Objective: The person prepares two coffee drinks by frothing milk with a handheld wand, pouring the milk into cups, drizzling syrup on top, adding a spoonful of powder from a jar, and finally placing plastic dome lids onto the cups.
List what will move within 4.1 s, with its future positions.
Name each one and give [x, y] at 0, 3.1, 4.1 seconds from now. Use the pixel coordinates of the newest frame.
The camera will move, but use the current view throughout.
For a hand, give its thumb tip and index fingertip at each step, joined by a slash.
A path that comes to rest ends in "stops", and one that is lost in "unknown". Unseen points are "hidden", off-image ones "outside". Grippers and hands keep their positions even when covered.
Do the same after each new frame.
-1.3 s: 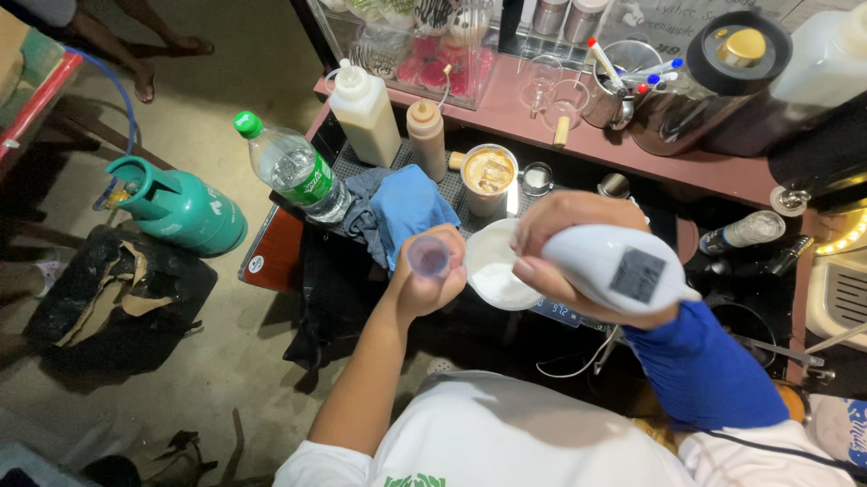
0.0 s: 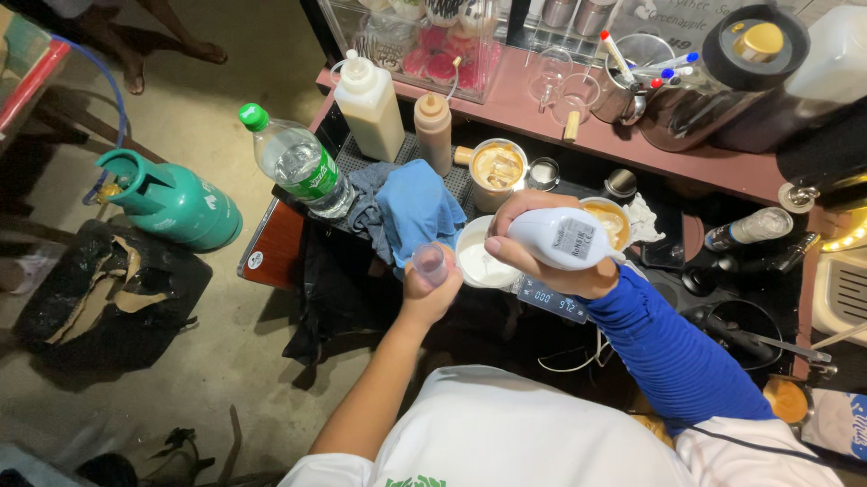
white handheld milk frother: [558, 238] outside hidden
translucent plastic milk jug: [486, 253] [484, 247] [518, 267]
left hand: [458, 268]/[451, 268] [469, 285]/[454, 278] [437, 324]/[448, 319]

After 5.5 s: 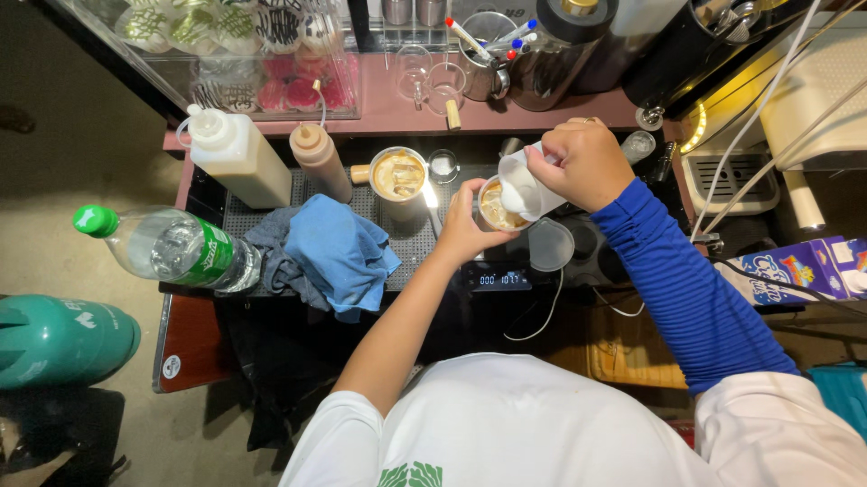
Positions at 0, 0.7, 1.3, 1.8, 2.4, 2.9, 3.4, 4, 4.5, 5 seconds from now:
translucent plastic milk jug: [532, 183] [527, 184] [530, 171] [532, 171] [554, 178] [543, 179] [556, 184] [566, 167] [454, 135] [398, 159]
left hand: [515, 236]/[486, 185] [514, 239]/[481, 179] [508, 239]/[480, 175] [509, 241]/[481, 176] [512, 244]/[495, 176] [517, 244]/[490, 178] [521, 238]/[482, 186] [445, 239]/[408, 221] [424, 205]/[363, 173] [424, 204]/[371, 169]
right hand: [529, 151]/[556, 164] [525, 152]/[552, 162] [530, 141]/[558, 154] [534, 139]/[562, 155] [561, 137]/[583, 158] [542, 141]/[569, 156] [573, 139]/[592, 164] [584, 118]/[609, 139] [451, 90]/[484, 105] [377, 141]/[402, 141]

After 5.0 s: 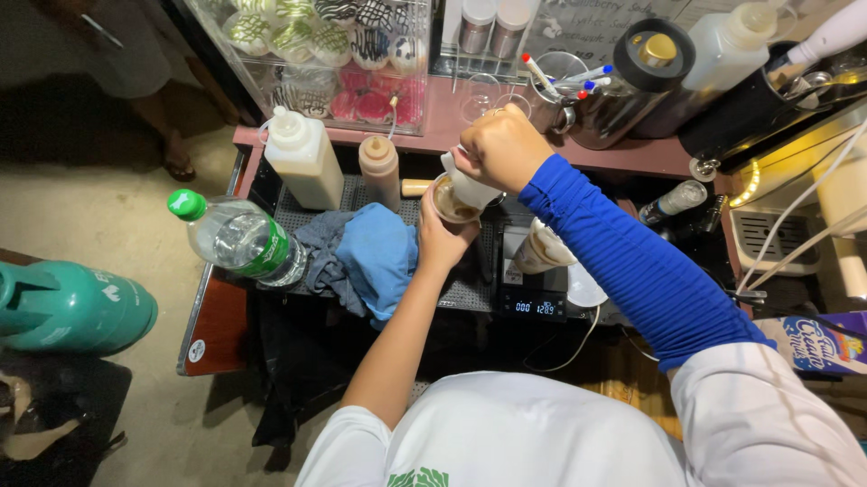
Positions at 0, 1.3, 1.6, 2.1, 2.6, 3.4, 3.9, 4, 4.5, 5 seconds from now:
translucent plastic milk jug: [474, 176] [462, 179] [456, 176] [454, 175] [454, 174] [453, 173] [454, 171] [451, 168] [456, 178] [466, 180]
right hand: [456, 155]/[481, 159] [453, 154]/[470, 153] [449, 150]/[470, 151] [444, 155]/[461, 152] [441, 150]/[459, 149] [440, 153]/[458, 153] [437, 164]/[452, 158] [436, 176]/[450, 168] [444, 168]/[459, 161] [458, 152]/[474, 152]

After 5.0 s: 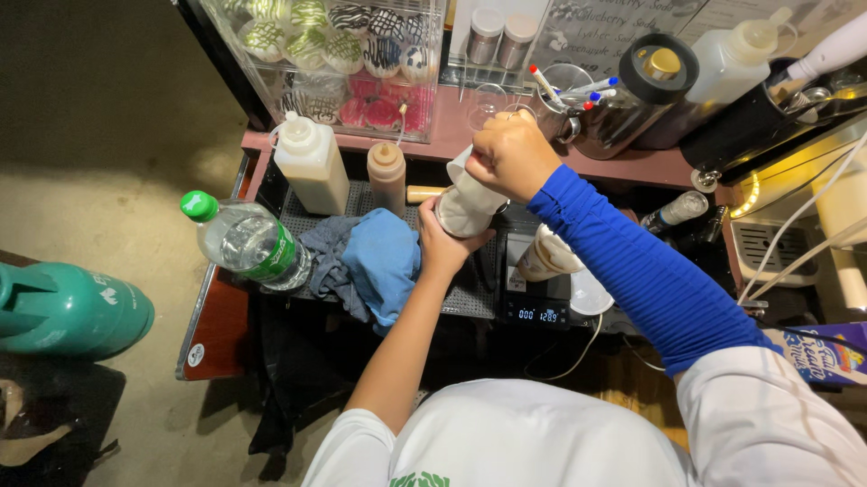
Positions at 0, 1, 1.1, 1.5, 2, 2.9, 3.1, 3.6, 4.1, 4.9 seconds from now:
translucent plastic milk jug: [478, 187] [488, 176] [492, 171] [586, 185] [613, 206] [624, 203] [621, 202] [622, 201] [630, 195] [637, 193]
left hand: [491, 230]/[436, 198] [493, 237]/[429, 197] [498, 245]/[426, 205] [522, 293]/[489, 250] [563, 250]/[540, 196] [521, 196]/[534, 191] [520, 201]/[532, 194] [534, 206]/[544, 197] [579, 282]/[537, 197] [578, 287]/[537, 195]
right hand: [471, 160]/[487, 159] [487, 149]/[505, 153] [491, 148]/[509, 152] [584, 141]/[623, 164] [598, 197]/[622, 205] [601, 204]/[628, 210] [603, 199]/[631, 207] [610, 196]/[639, 207] [610, 201]/[641, 208] [604, 216]/[629, 216]

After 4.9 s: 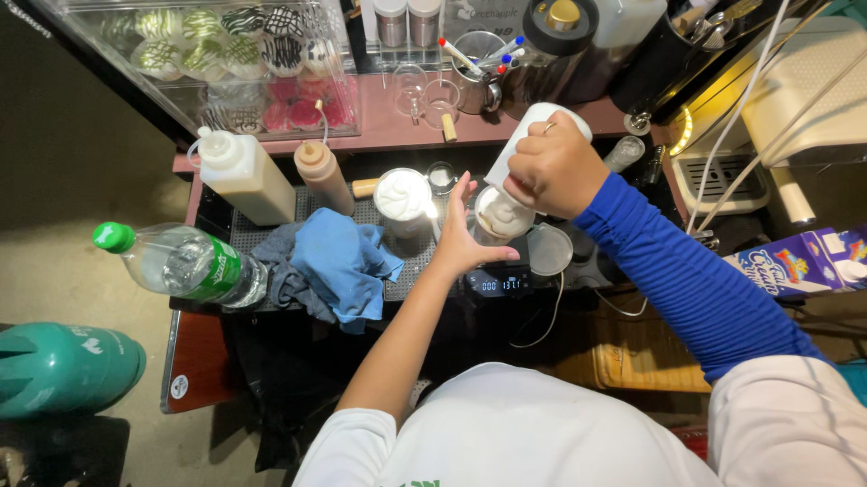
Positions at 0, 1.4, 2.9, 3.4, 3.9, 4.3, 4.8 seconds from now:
translucent plastic milk jug: [534, 157] [540, 157] [534, 162] [534, 154] [539, 151] [547, 171] [565, 208]
left hand: [514, 258]/[463, 175] [467, 215]/[466, 172] [472, 217]/[468, 176] [474, 217]/[471, 176] [474, 219]/[471, 178] [471, 222]/[469, 180] [470, 234]/[466, 188]
right hand: [510, 185]/[530, 181] [528, 193]/[545, 196] [524, 173]/[546, 182] [531, 178]/[549, 186] [536, 166]/[561, 182] [565, 151]/[593, 158] [591, 153]/[602, 182]

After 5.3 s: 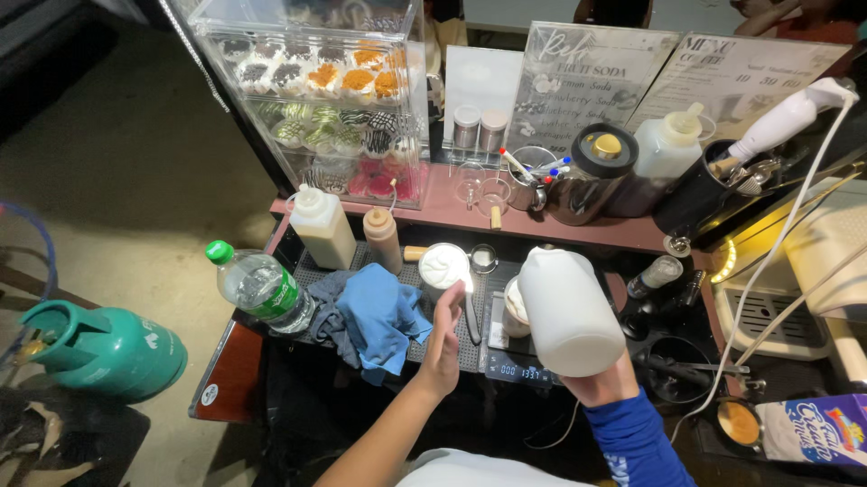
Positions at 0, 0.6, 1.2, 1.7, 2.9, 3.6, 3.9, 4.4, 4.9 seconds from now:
translucent plastic milk jug: [569, 311] [471, 315] [467, 362] [466, 357] [449, 363] [465, 361] [467, 381] [456, 385] [451, 345]
left hand: [446, 334]/[457, 283] [390, 339]/[405, 312] [414, 337]/[444, 339] [403, 364]/[420, 363] [397, 381]/[395, 381] [408, 383]/[391, 383] [473, 432]/[470, 422] [477, 426]/[478, 421] [449, 384]/[452, 386]
right hand: [584, 304]/[557, 282] [513, 357]/[487, 337] [474, 418]/[464, 405] [467, 394]/[468, 385] [460, 401]/[459, 387] [479, 402]/[473, 389] [487, 426]/[487, 412] [517, 436]/[513, 408] [594, 363]/[592, 363]

